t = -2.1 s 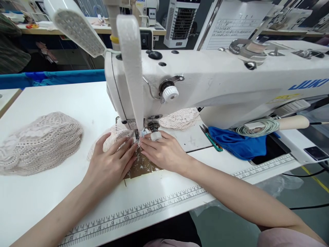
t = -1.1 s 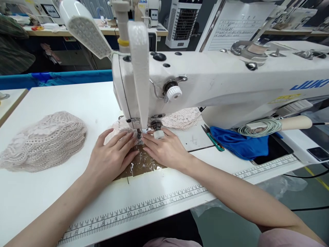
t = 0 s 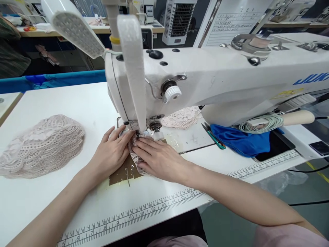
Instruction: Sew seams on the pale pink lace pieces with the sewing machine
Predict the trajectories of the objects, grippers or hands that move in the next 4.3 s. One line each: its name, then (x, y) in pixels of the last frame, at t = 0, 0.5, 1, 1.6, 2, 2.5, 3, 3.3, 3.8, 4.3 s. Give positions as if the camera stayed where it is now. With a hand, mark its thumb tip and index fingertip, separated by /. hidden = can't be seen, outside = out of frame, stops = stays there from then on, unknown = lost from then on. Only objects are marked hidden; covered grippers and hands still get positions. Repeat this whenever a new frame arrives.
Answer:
pale pink lace piece: (141, 151) (154, 141) (158, 137) (154, 139) (152, 140) (151, 140) (153, 141) (155, 136) stops
left hand: (129, 143)/(133, 132) (128, 147)/(138, 143) (127, 148)/(141, 143) (130, 153)/(142, 143) (131, 155)/(143, 147) (131, 157)/(142, 148) (135, 151)/(141, 145) (135, 148)/(140, 146) (134, 145)/(139, 141) (138, 143)/(137, 140)
right hand: (137, 163)/(133, 149) (144, 155)/(145, 153) (146, 145)/(150, 143) (148, 146)/(143, 134) (148, 146)/(143, 133) (148, 147)/(144, 132) (151, 156)/(144, 146) (147, 149)/(143, 147) (144, 139)/(146, 140) (143, 139)/(146, 139)

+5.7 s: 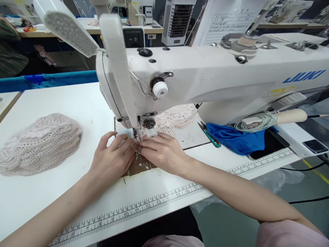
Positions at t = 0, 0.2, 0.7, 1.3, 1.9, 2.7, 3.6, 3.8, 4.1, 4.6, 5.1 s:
pale pink lace piece: (157, 134) (155, 134) (155, 131) (154, 130) (152, 131) (149, 128) (147, 128) (147, 128) (145, 132) (122, 171) (64, 199)
left hand: (132, 148)/(137, 145) (131, 152)/(138, 146) (131, 152)/(137, 146) (132, 149)/(136, 140) (132, 151)/(136, 145) (130, 147)/(135, 139) (130, 144)/(133, 134) (128, 145)/(131, 135) (130, 150)/(134, 136) (113, 152)/(106, 171) (45, 173)/(26, 200)
right hand: (146, 147)/(143, 153) (147, 149)/(142, 154) (147, 148)/(142, 154) (145, 145)/(141, 150) (141, 150)/(138, 147) (141, 147)/(138, 143) (142, 143)/(139, 140) (142, 143)/(141, 139) (144, 142)/(137, 145) (129, 169)/(129, 164) (80, 188)/(95, 193)

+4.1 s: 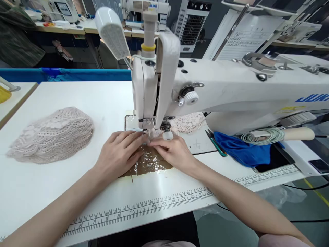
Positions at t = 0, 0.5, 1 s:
pale pink lace piece: (157, 133) (137, 168) (87, 188)
left hand: (141, 149)/(147, 136) (131, 148)/(121, 166) (74, 160)/(52, 184)
right hand: (155, 143)/(147, 145) (145, 167)/(143, 162) (104, 179)/(112, 185)

